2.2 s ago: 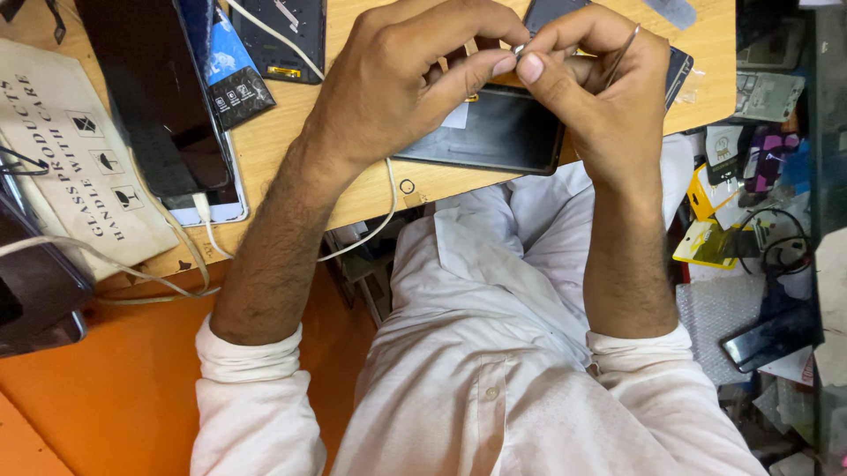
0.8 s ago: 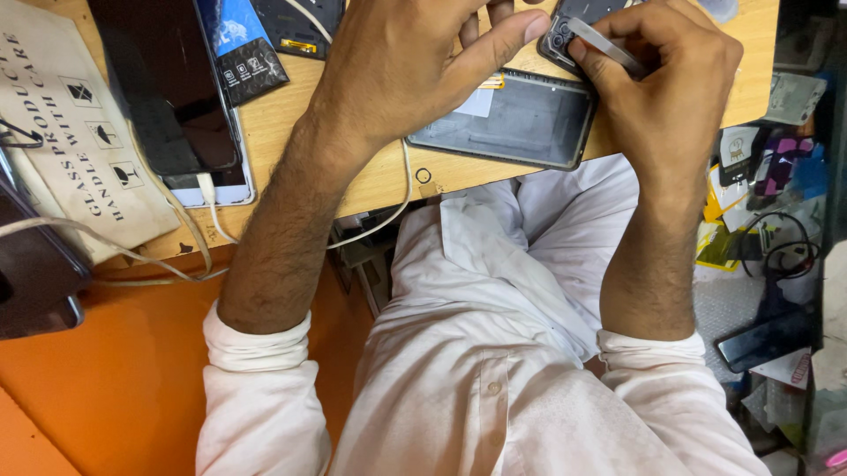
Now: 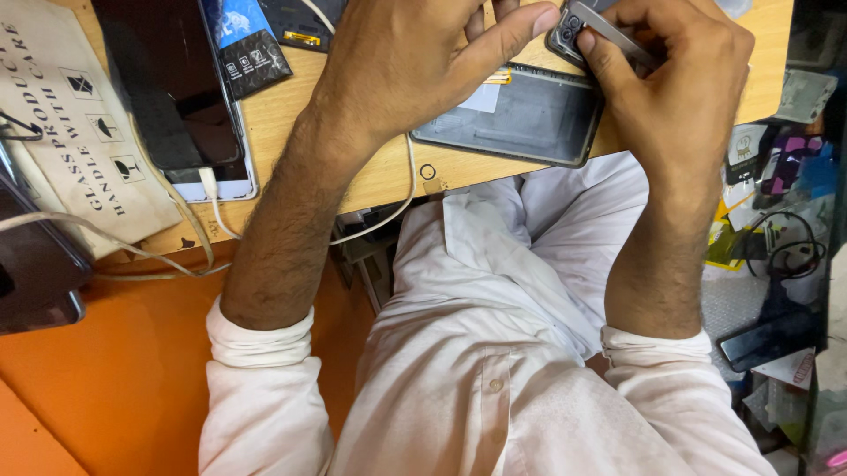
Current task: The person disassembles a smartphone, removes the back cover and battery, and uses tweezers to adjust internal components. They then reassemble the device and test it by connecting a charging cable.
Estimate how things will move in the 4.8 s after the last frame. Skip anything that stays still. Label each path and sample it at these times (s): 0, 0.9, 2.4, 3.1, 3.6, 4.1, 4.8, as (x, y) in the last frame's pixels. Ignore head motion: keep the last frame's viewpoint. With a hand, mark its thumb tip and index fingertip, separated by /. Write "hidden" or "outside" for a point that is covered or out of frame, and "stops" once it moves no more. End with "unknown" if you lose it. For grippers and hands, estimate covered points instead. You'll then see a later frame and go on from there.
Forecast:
black smartphone body: (614, 40) (614, 40) (614, 40) (614, 40) (614, 40) (614, 40) (701, 73)
metal tweezers: (611, 34) (609, 33) (617, 28) (657, 17) (699, 10) (745, 2) outside
left hand: (536, 21)/(500, 25) (534, 19)/(496, 31) (516, 4)/(485, 13) (512, 6)/(471, 16) outside/(465, 14) outside/(451, 3) outside
right hand: (603, 47)/(614, 31) (612, 48)/(619, 34) (616, 45)/(620, 24) (633, 32)/(652, 11) (721, 9)/outside (717, 43)/(742, 7) (654, 106)/(736, 13)

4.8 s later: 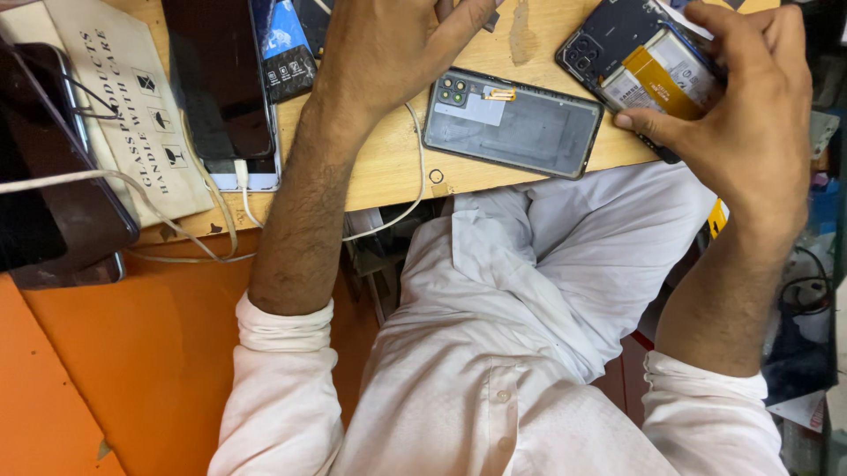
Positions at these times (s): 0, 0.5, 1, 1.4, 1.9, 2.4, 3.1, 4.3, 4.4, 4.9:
black smartphone body: (644, 74) (684, 88) (638, 132) (534, 132) (484, 156) (495, 149) (492, 134) (557, 179) (555, 179) (541, 186)
dark phone back cover: (512, 123) (512, 123) (512, 123) (513, 135) (502, 140) (506, 135) (499, 124) (542, 151) (540, 152) (527, 163)
right hand: (636, 122)/(699, 41) (661, 97)/(699, 46) (634, 129)/(623, 55) (553, 135)/(539, 77) (516, 150)/(486, 105) (483, 184)/(489, 116) (485, 165)/(482, 99) (544, 174)/(572, 153) (545, 174)/(572, 156) (546, 178)/(558, 156)

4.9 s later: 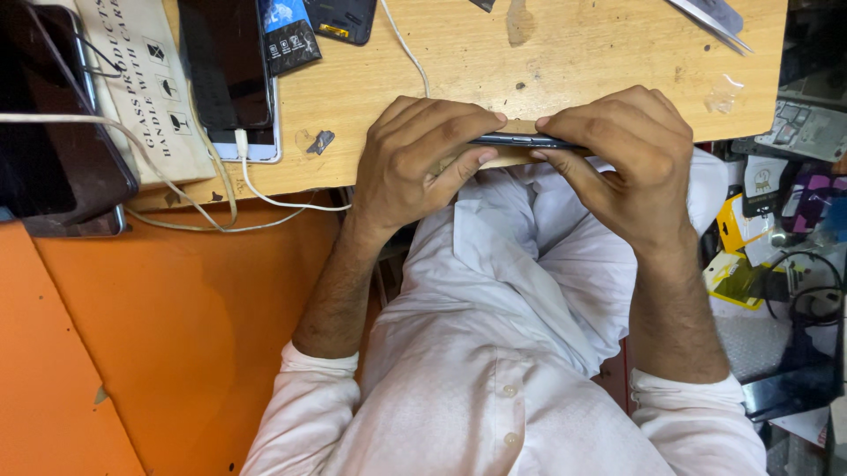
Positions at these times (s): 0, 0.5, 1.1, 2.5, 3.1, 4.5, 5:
black smartphone body: (524, 140) (552, 131) (541, 125) (534, 126) (525, 125) (524, 143) (521, 141)
dark phone back cover: (524, 139) (551, 130) (541, 124) (536, 126) (527, 124) (525, 142) (522, 140)
metal tweezers: (709, 21) (701, 1) (766, 74) (642, 174) (628, 164) (587, 174) (588, 173)
left hand: (495, 155)/(494, 120) (503, 140)/(500, 116) (495, 136)/(488, 112) (491, 138)/(486, 111) (491, 138)/(485, 111) (493, 156)/(489, 129) (496, 154)/(487, 130)
right hand: (539, 150)/(550, 126) (714, 26)/(716, 7) (708, 100)/(752, 60) (562, 139)/(605, 135) (546, 135)/(585, 138) (513, 140)/(575, 171) (511, 141)/(569, 165)

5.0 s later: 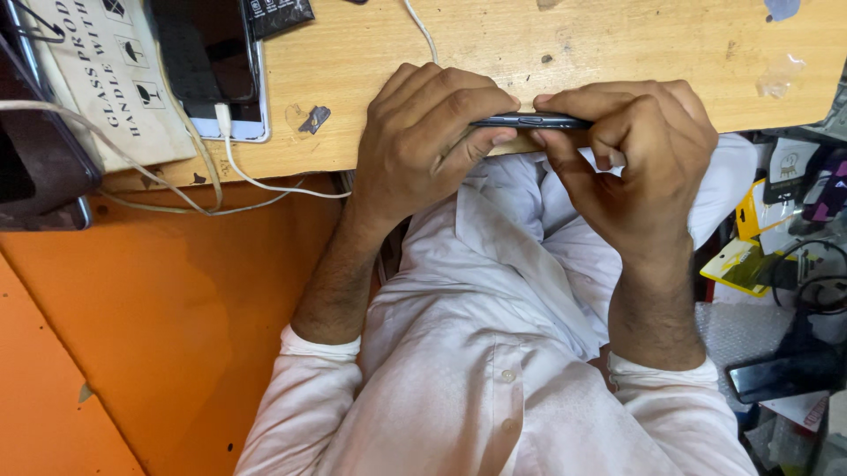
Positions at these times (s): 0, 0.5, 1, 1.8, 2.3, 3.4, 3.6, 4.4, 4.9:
black smartphone body: (543, 120) (551, 109) (552, 101) (549, 105) (546, 106) (541, 97) (541, 97) (538, 94) (546, 119)
dark phone back cover: (543, 119) (551, 107) (552, 100) (549, 103) (546, 105) (541, 94) (540, 94) (538, 92) (546, 118)
metal tweezers: (611, 157) (752, 160) (675, 158) (664, 142) (658, 147) (604, 180) (611, 178) (616, 171) (618, 196)
left hand: (512, 135)/(503, 106) (513, 126)/(499, 92) (510, 119)/(498, 85) (510, 121)/(499, 87) (507, 120)/(494, 84) (501, 116)/(491, 85) (506, 116)/(493, 84) (501, 116)/(500, 80) (497, 141)/(498, 107)
right hand: (531, 120)/(600, 151) outside/(763, 139) (579, 124)/(652, 117) (557, 105)/(611, 108) (544, 118)/(588, 136) (530, 118)/(551, 112) (534, 117)/(553, 113) (538, 109)/(565, 125) (542, 140)/(569, 147)

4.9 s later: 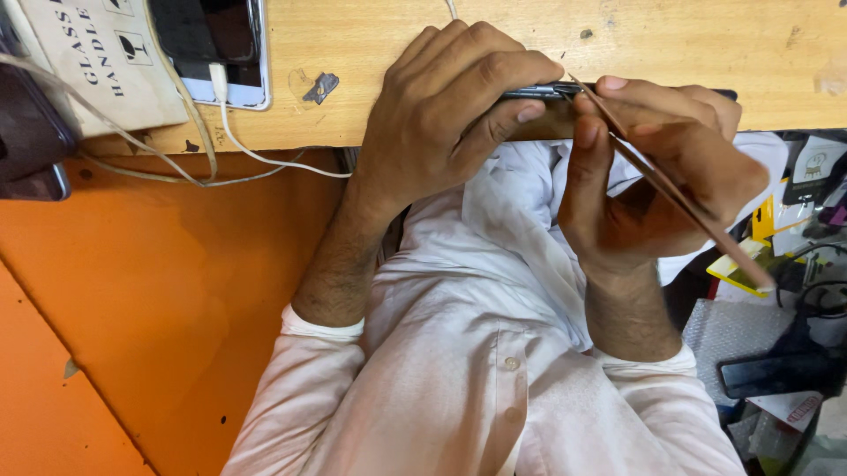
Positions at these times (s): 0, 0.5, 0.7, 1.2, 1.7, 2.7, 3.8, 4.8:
black smartphone body: (593, 91) (593, 80) (595, 79) (593, 94) (590, 99) (584, 113) (615, 76) (620, 68)
dark phone back cover: (593, 90) (593, 77) (595, 76) (593, 93) (590, 98) (584, 112) (616, 74) (620, 66)
metal tweezers: (667, 184) (615, 189) (648, 197) (726, 156) (718, 154) (676, 163) outside (740, 124)
left hand: (534, 113)/(538, 73) (530, 110)/(533, 73) (530, 113)/(532, 74) (542, 126)/(542, 74) (544, 127)/(539, 80) (545, 130)/(534, 96) (572, 91)/(557, 34) (569, 89)/(565, 16)
right hand: (586, 115)/(616, 125) (566, 122)/(610, 140) (597, 144)/(655, 163) (629, 96)/(700, 96) (614, 115)/(703, 105) (575, 118)/(662, 159) outside (625, 82)/(668, 85)

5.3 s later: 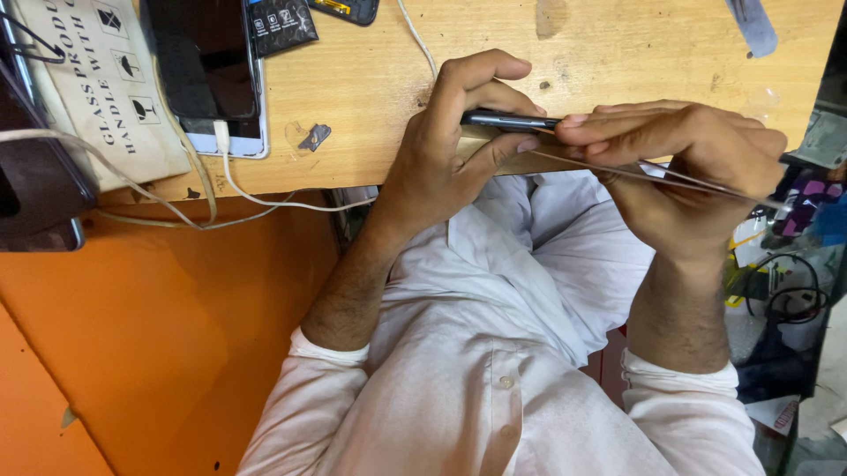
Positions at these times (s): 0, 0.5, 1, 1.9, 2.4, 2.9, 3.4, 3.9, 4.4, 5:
black smartphone body: (569, 127) (561, 130) (575, 125) (593, 121) (581, 123) (580, 128) (580, 130) (578, 141) stops
dark phone back cover: (569, 126) (561, 128) (575, 123) (593, 119) (581, 122) (580, 127) (581, 129) (578, 140) stops
metal tweezers: (659, 175) (611, 184) (600, 193) (708, 205) (697, 188) (710, 146) (719, 132) (716, 134) (719, 128) (623, 174)
left hand: (532, 141)/(508, 75) (530, 142)/(497, 70) (532, 139)/(487, 64) (533, 135)/(531, 103) (531, 138)/(526, 107) (531, 139)/(524, 113) (534, 141)/(528, 113) (533, 147)/(529, 122) (540, 150)/(535, 121) (541, 156)/(538, 129)
right hand: (570, 139)/(607, 144) (527, 139)/(570, 150) (512, 146)/(555, 154) (614, 147)/(665, 145) (604, 142)/(644, 139) (604, 117)/(646, 120) (610, 121)/(651, 118) (595, 123)/(640, 119) (623, 124)/(675, 108) (604, 163)/(622, 131)

